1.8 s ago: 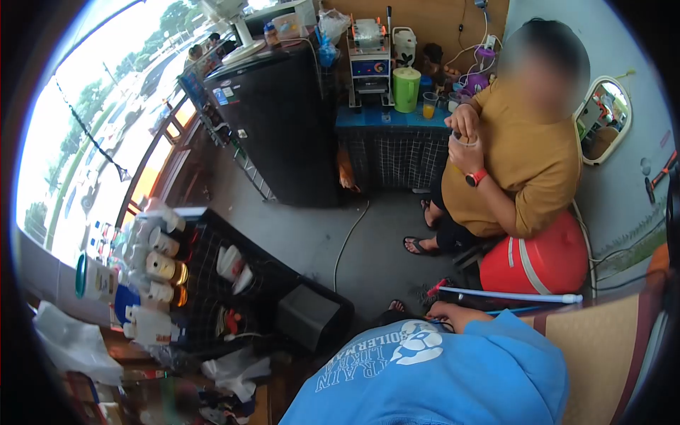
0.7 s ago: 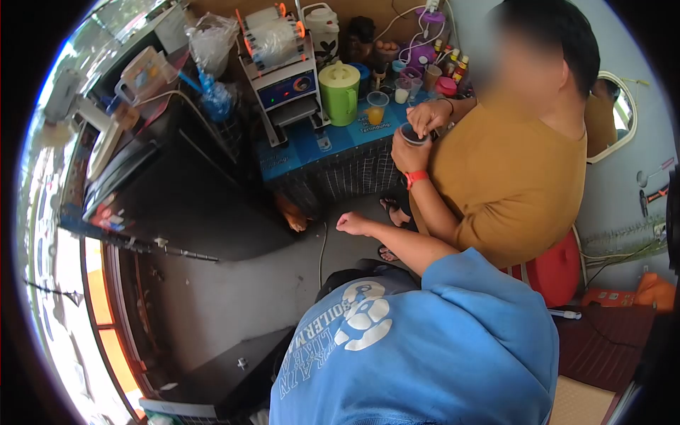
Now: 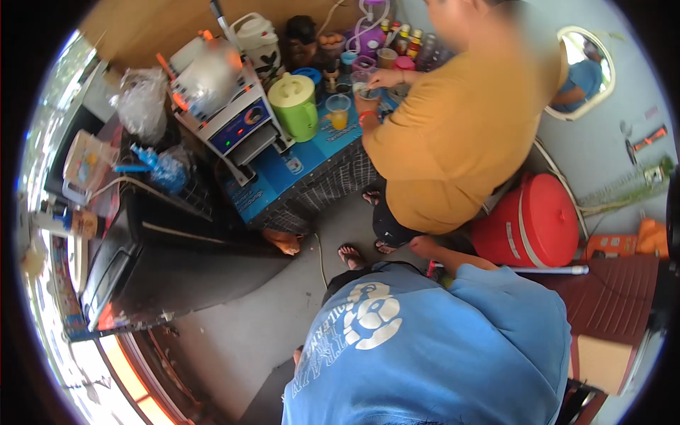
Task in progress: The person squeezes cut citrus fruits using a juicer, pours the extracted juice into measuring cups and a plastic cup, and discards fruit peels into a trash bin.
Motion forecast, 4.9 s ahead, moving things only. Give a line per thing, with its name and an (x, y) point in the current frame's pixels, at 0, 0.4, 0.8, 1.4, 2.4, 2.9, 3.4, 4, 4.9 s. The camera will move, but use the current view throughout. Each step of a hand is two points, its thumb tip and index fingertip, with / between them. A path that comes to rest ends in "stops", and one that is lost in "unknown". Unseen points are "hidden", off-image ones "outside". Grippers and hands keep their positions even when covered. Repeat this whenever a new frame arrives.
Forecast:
small clear measuring cup: hidden hidden hidden hidden hidden hidden (512, 85) (523, 400) outside
left hand: (309, 342)/(307, 344) (336, 285)/(331, 280) (461, 237)/(456, 232) (494, 157)/(484, 151) (399, 66)/(393, 70) (396, 71)/(393, 73) (500, 74)/(499, 73) (525, 392)/(525, 390) (493, 420)/(493, 420)
right hand: (409, 248)/(411, 249) (455, 215)/(464, 207) (498, 257)/(499, 244) (549, 247)/(549, 244) (557, 245)/(550, 251) (556, 245)/(549, 250) (553, 251)/(554, 250) (514, 402)/(516, 396) outside

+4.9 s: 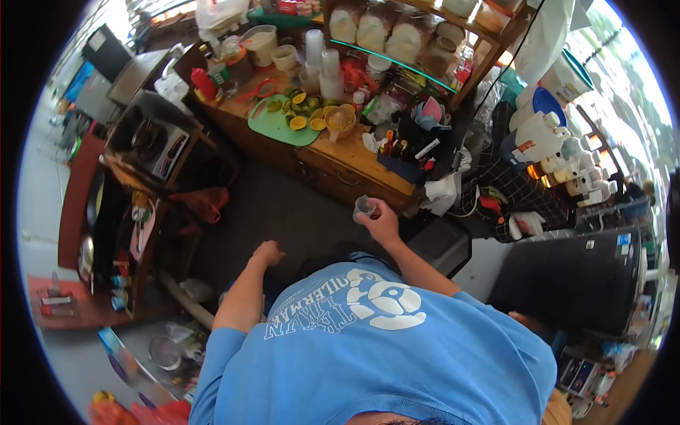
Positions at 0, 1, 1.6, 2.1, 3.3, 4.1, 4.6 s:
small clear measuring cup: (364, 208) (360, 141) stops
tall clear nested plastic cups: (314, 45) (314, 45) (312, 19) (287, 56) (312, 145) (301, 161) (298, 166)
tall clear plastic cup: (314, 37) (314, 37) (311, 11) (278, 33) (315, 28) (317, 40) (317, 40)
left hand: (284, 255)/(278, 251) (309, 41)/(308, 23) (314, 10)/outside (267, 16)/(277, 7) (310, 22)/(309, 2) (288, 126)/(306, 110) (317, 123)/(344, 95)
right hand: (358, 214)/(366, 200) (351, 147)/(370, 148) (305, 177)/(315, 182) (272, 68)/(293, 64) (294, 140)/(324, 141) (281, 153)/(313, 141) (280, 158)/(311, 143)

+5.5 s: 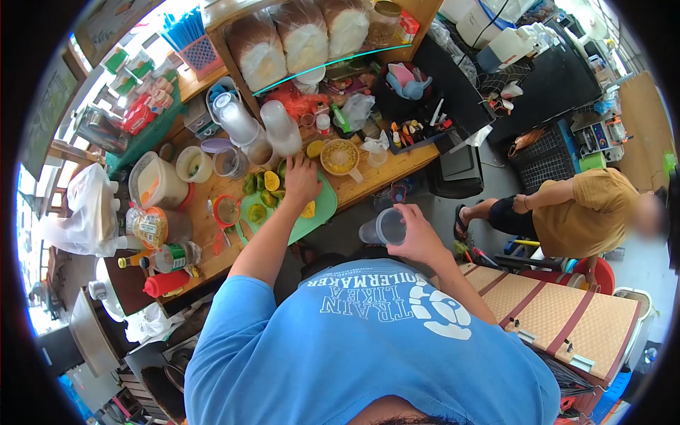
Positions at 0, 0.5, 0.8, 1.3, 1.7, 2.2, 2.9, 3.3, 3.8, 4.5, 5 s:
tall clear nested plastic cups: (384, 228) (378, 230) (361, 219) (350, 210) (340, 200) (309, 157) (307, 143) (303, 142) (313, 134) stops
handful of green citrus peels: (296, 173) (296, 173) (296, 173) (289, 175) (283, 177) (281, 181) (280, 182) (281, 181) (285, 182) (290, 178) (420, 192)
left hand: (319, 178)/(311, 163) (317, 171)/(313, 160) (311, 193)/(298, 186) (314, 182)/(306, 171) (313, 211)/(300, 182) (303, 220)/(298, 185) (301, 216)/(299, 185) (296, 212)/(297, 187) (297, 203)/(302, 183) (288, 199)/(302, 183) (413, 214)/(430, 198)
right hand: (392, 243)/(398, 204) (385, 243)/(391, 205) (368, 235)/(372, 194) (354, 224)/(357, 184) (341, 214)/(347, 174) (305, 170)/(314, 131) (296, 155)/(315, 123) (293, 154)/(314, 121) (336, 170)/(358, 143) (428, 245)/(434, 238) (481, 266)/(484, 263)

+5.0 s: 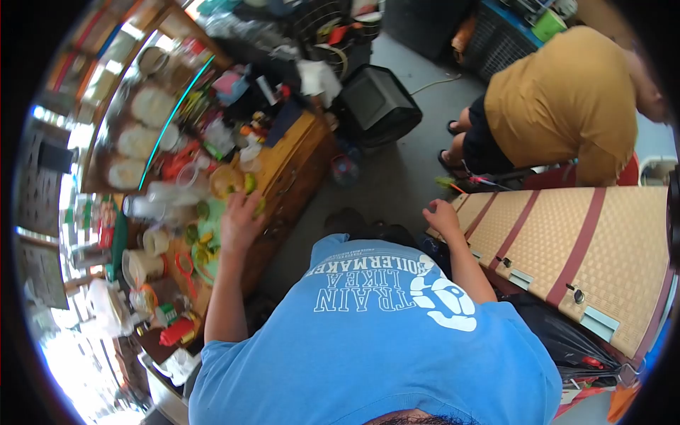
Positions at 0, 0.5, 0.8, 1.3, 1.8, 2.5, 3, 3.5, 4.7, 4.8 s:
handful of green citrus peels: (248, 191) (369, 104) (372, 103) hidden hidden hidden hidden hidden hidden hidden
handful of green and yellow citrus peels: (204, 244) (204, 244) (204, 244) (204, 244) (204, 244) (199, 228) (199, 223) (194, 226) (191, 241) (194, 238)
yellow-fleshed citrus half: (224, 225) (224, 225) (224, 225) (224, 225) (224, 225) (221, 225) (205, 225) (201, 212) (209, 229) (211, 229)
gray trash bin swing lid: (372, 101) (372, 101) (392, 85) (371, 106) stops
left hand: (260, 211)/(260, 190) (377, 107)/(369, 99) (367, 86)/(362, 95) (325, 192)/(325, 183) (206, 245)/(183, 247) (197, 230)/(177, 226) (195, 224)/(180, 224) (195, 227)/(183, 229) (184, 237)/(185, 240) (189, 236)/(187, 239)
right hand: (425, 209)/(432, 202) (449, 231)/(454, 229) (443, 233)/(448, 231) (410, 215)/(415, 206) (308, 227)/(308, 214) (217, 233)/(217, 211) (199, 232)/(202, 209) (196, 217)/(206, 205) (207, 230)/(207, 219) (210, 229)/(209, 216)

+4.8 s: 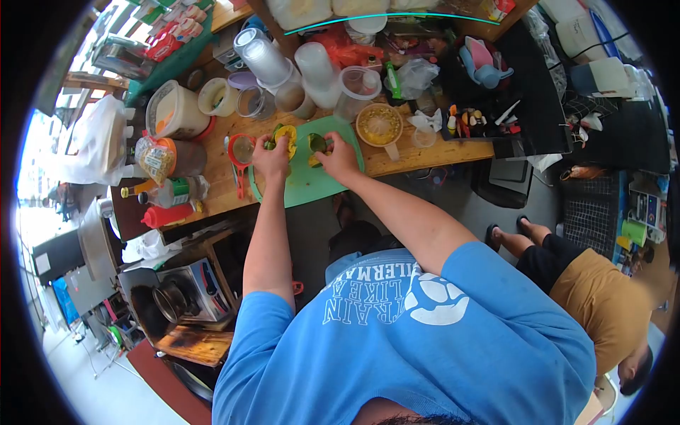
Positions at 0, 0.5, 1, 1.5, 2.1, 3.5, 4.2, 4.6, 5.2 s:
handful of green and yellow citrus peels: (284, 140) (311, 145) (311, 145) (311, 145) (311, 145) (311, 145) (298, 146) (291, 147) (293, 158)
green-skinned citrus half: (269, 143) (303, 144) (389, 119) (383, 120) (374, 119) (341, 130) hidden hidden hidden
left hand: (282, 134)/(274, 134) (317, 139)/(309, 130) (396, 125)/(388, 117) (392, 122)/(377, 116) (382, 102)/(363, 113) (359, 120)/(342, 138) (299, 134)/(277, 111) (286, 136)/(278, 130) (306, 186)/(297, 141)
right hand: (317, 151)/(326, 136) (390, 169)/(399, 158) (389, 153)/(396, 155) (390, 154)/(394, 157) (391, 155)/(392, 160) (389, 162)/(395, 162) (319, 171)/(314, 123) (315, 162)/(316, 126) (320, 167)/(312, 133)

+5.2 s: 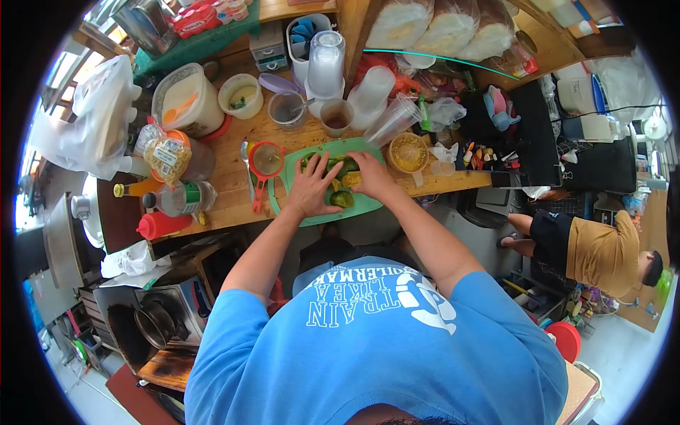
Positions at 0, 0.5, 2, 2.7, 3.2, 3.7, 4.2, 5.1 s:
tall clear nested plastic cups: (391, 121) (391, 121) (391, 121) (391, 121) (391, 121) (391, 121) (400, 115) (427, 202)
handful of green and yellow citrus peels: (336, 175) (346, 169) (490, 195) hidden hidden hidden hidden hidden
left hand: (340, 205)/(341, 158) (350, 183)/(356, 159) (502, 188)/(490, 187) (434, 249)/(427, 237) (378, 205)/(368, 197) (413, 180)/(408, 180) (413, 114)/(410, 110) (445, 213)/(440, 207)
right hand: (355, 187)/(351, 152) (356, 177)/(358, 160) (495, 295)/(491, 296) (492, 245)/(490, 236) (431, 190)/(432, 187) (439, 171)/(451, 163) (446, 193)/(456, 183) (460, 223)/(439, 193)

